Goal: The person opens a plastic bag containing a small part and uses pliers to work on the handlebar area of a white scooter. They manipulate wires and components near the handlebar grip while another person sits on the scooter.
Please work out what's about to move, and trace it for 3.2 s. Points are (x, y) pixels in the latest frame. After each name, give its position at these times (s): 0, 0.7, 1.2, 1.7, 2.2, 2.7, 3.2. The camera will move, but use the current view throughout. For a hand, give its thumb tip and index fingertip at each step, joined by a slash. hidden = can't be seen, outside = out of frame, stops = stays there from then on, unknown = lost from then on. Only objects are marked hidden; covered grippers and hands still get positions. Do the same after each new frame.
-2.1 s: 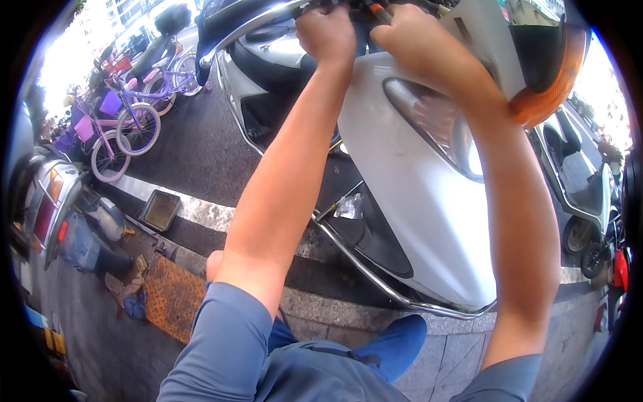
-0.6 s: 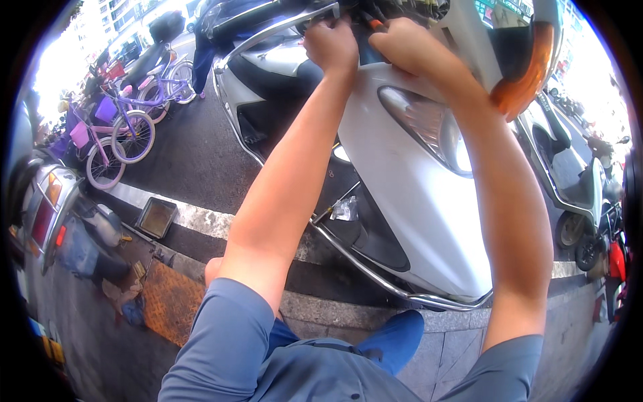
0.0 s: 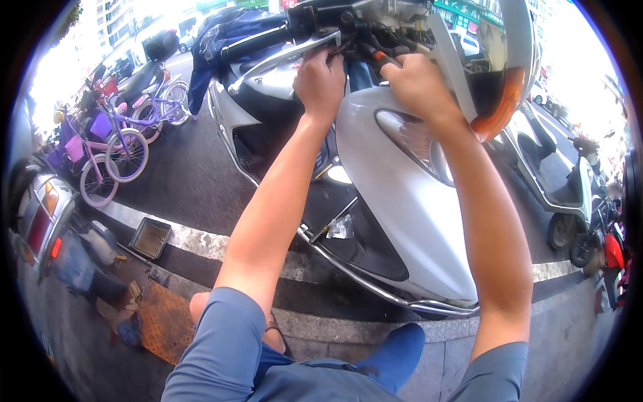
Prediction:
left hand: (341, 56)/(333, 48) (334, 58)/(331, 52) (348, 70)/(335, 51) (337, 54)/(334, 51) (336, 48)/(332, 46) stops
right hand: (386, 67)/(394, 73) (384, 59)/(397, 64) (377, 57)/(375, 64) (371, 64)/(380, 65) (379, 77)/(394, 64) (381, 55)/(391, 70) (373, 45)/(382, 57)

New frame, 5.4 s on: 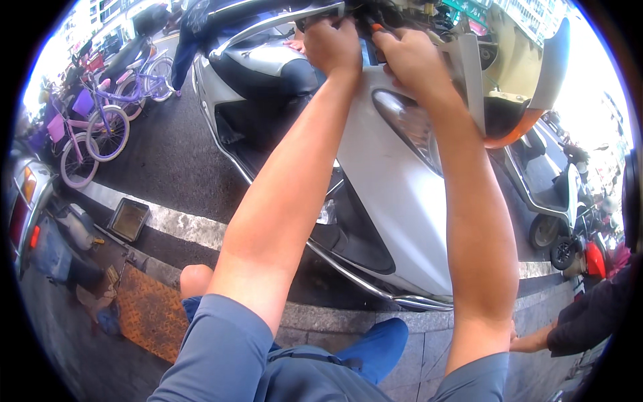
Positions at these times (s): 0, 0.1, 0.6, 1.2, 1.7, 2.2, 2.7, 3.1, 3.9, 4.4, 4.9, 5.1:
right hand: (379, 34)/(385, 48) (379, 34)/(383, 47) (373, 25)/(385, 50) (374, 34)/(384, 47) (384, 38)/(392, 46) (383, 40)/(391, 50) (383, 42)/(392, 59) (381, 42)/(388, 51) (378, 48)/(387, 46) (379, 44)/(386, 52) (393, 60)/(392, 56) (391, 55)/(390, 52)

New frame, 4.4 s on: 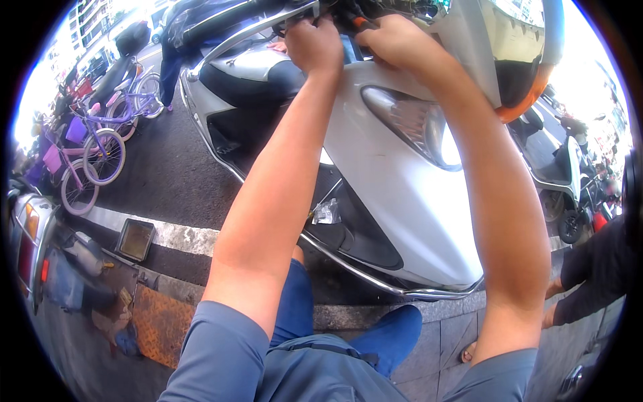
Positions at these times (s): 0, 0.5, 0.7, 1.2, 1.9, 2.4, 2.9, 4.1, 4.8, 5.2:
orange-handled pliers: (362, 23) (360, 19) (361, 20) (362, 20) (374, 26) (378, 29) (378, 31) (362, 42) (367, 35) (369, 36)
left hand: (326, 15)/(314, 20) (324, 13)/(311, 14) (322, 14)/(307, 10) (326, 16)/(312, 9) (330, 47)/(319, 27) (355, 46)/(333, 22) (354, 24)/(366, 16) (343, 17)/(356, 8) (341, 18)/(360, 11) (338, 20)/(354, 10)
right hand: (362, 39)/(371, 45) (378, 53)/(377, 49) (376, 48)/(375, 46) (366, 39)/(370, 51) (373, 30)/(375, 49) (377, 34)/(378, 52) (375, 33)/(380, 53) (371, 37)/(358, 54) (374, 30)/(367, 51) (375, 32)/(367, 53)

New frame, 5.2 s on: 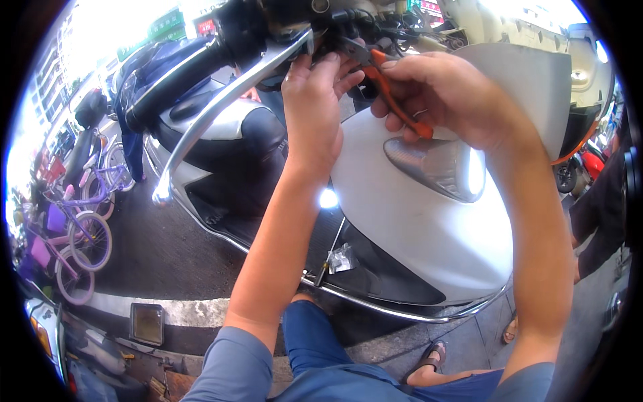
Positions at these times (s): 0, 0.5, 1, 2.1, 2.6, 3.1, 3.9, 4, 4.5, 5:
orange-handled pliers: (380, 72) (359, 88) (353, 85) (346, 81) (387, 71) (377, 53) (376, 56) (375, 57) (372, 58) (352, 51)
left hand: (328, 54)/(342, 37) (324, 52)/(339, 42) (313, 55)/(337, 43) (317, 58)/(335, 41) (330, 55)/(338, 39) (340, 58)/(334, 36) (335, 56)/(344, 59) (333, 53)/(342, 58) (320, 44)/(327, 52) (305, 47)/(312, 52)
right hand: (390, 66)/(380, 94) (371, 81)/(351, 101) (374, 79)/(344, 92) (363, 76)/(342, 88) (391, 84)/(395, 112) (388, 74)/(403, 91) (386, 72)/(391, 82) (385, 74)/(389, 81) (379, 74)/(382, 80) (359, 66)/(370, 73)

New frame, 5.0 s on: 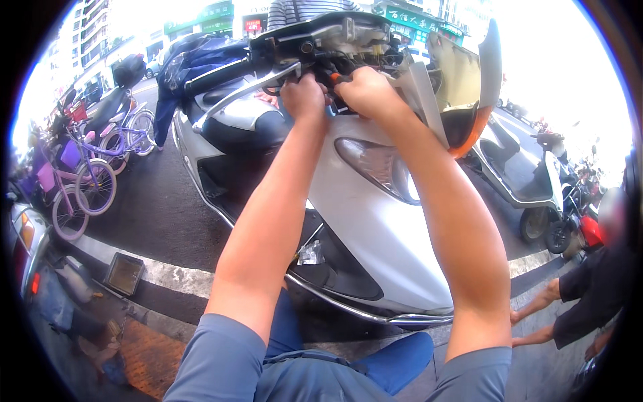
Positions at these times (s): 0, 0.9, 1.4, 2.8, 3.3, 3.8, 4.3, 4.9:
left hand: (308, 71)/(314, 76) (284, 99)/(282, 82) (287, 91)/(284, 83) (306, 88)/(302, 81) (305, 81)/(299, 81) (299, 76)/(295, 81) stops
right hand: (339, 90)/(349, 97) (339, 92)/(342, 95) (341, 90)/(345, 97) (340, 91)/(343, 100) (337, 90)/(340, 95) (338, 89)/(338, 91) (339, 88)/(336, 92) (341, 90)/(341, 96)

